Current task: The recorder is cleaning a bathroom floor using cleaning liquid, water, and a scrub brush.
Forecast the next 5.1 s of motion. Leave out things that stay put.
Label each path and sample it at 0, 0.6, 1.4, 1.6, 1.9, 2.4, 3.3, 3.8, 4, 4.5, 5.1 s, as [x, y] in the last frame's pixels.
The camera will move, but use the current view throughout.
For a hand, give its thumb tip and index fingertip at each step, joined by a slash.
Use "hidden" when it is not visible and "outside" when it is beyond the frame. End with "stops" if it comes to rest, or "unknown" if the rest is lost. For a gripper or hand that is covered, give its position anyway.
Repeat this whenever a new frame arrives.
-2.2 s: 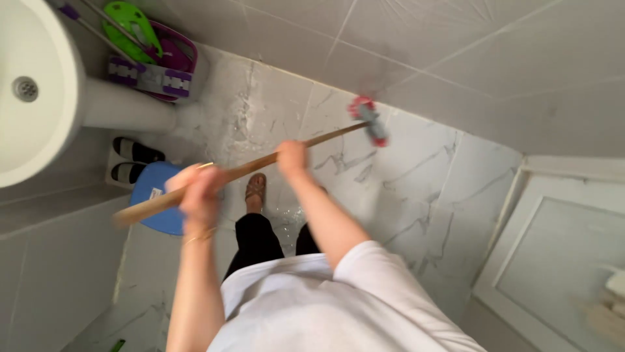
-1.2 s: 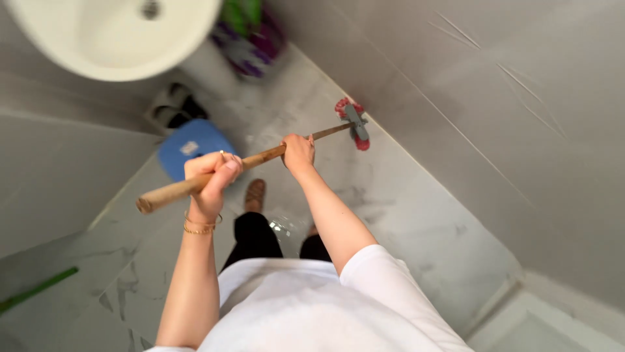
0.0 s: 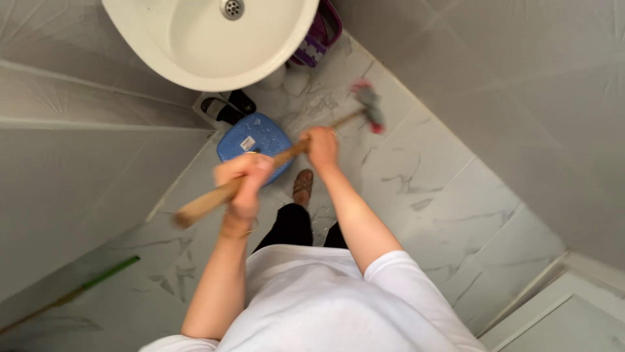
long wooden-handled scrub brush: [291, 153] [402, 237] [394, 293] [356, 293] [244, 293] [311, 347] outside outside outside outside outside
left hand: [262, 167]/[261, 179] [387, 251]/[378, 255] [389, 317]/[382, 314] [352, 333]/[342, 333] outside outside outside outside outside outside outside
right hand: [304, 141]/[306, 144] [391, 219]/[390, 222] [388, 264]/[390, 269] [362, 261]/[360, 264] [266, 246]/[269, 248] [322, 311]/[324, 318] [323, 346]/[324, 348] outside [269, 340]/[268, 339] outside [207, 347]/[205, 346]

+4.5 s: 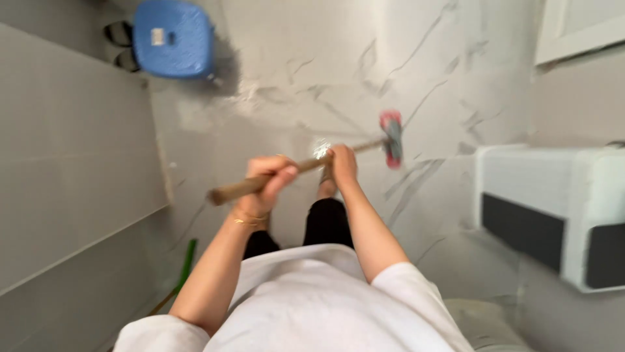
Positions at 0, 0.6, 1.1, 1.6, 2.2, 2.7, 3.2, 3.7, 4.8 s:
long wooden-handled scrub brush: [314, 163] [238, 214] [197, 229] [354, 314] [402, 332] outside outside outside outside
left hand: [297, 177]/[296, 184] [168, 249]/[163, 260] [93, 267]/[88, 284] [346, 332]/[333, 333] outside outside outside outside outside
right hand: [328, 155]/[330, 159] [263, 198]/[260, 199] [226, 215]/[224, 215] [358, 295]/[356, 296] [397, 301]/[397, 303] outside [441, 317]/[436, 312] outside outside

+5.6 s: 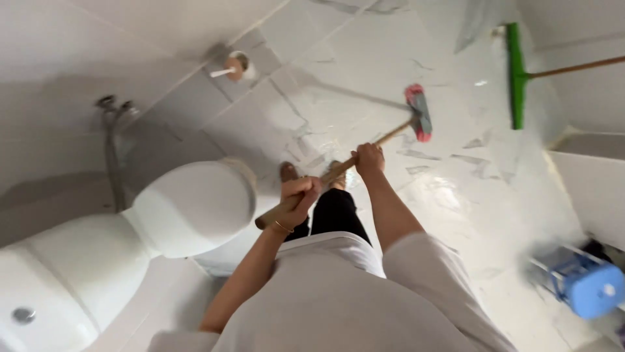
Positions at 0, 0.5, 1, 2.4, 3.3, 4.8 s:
long wooden-handled scrub brush: [344, 167] [315, 178] [282, 158] [549, 202] outside outside
blue plastic stool: [593, 288] [593, 288] [593, 288] [593, 288] [593, 288] outside
left hand: [259, 189]/[264, 188] [284, 192]/[286, 198] [242, 164]/[232, 182] outside/[619, 179] outside outside
right hand: [344, 154]/[351, 156] [328, 174]/[328, 173] [292, 144]/[293, 150] [510, 194]/[507, 197] [586, 226]/[579, 229] outside

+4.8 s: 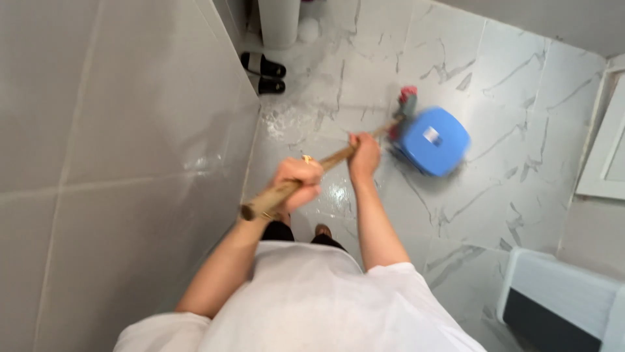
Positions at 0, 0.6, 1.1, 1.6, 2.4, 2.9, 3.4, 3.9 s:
long wooden-handled scrub brush: [337, 157] [268, 144] [385, 54] [339, 88] [328, 213] [303, 162] [356, 144] [330, 115]
blue plastic stool: [434, 141] [499, 159] [499, 159] hidden hidden hidden hidden hidden
left hand: [314, 196]/[293, 193] [232, 159]/[228, 173] [387, 61]/[382, 67] [349, 105]/[349, 112] [345, 266]/[351, 282] [320, 196]/[331, 205] [328, 164]/[335, 171] [336, 149]/[345, 163]
right hand: [349, 135]/[354, 141] [281, 137]/[282, 136] [377, 56]/[385, 50] [333, 91]/[335, 80] [316, 187]/[316, 186] [295, 151]/[294, 148] [359, 147]/[357, 144] [319, 114]/[318, 114]

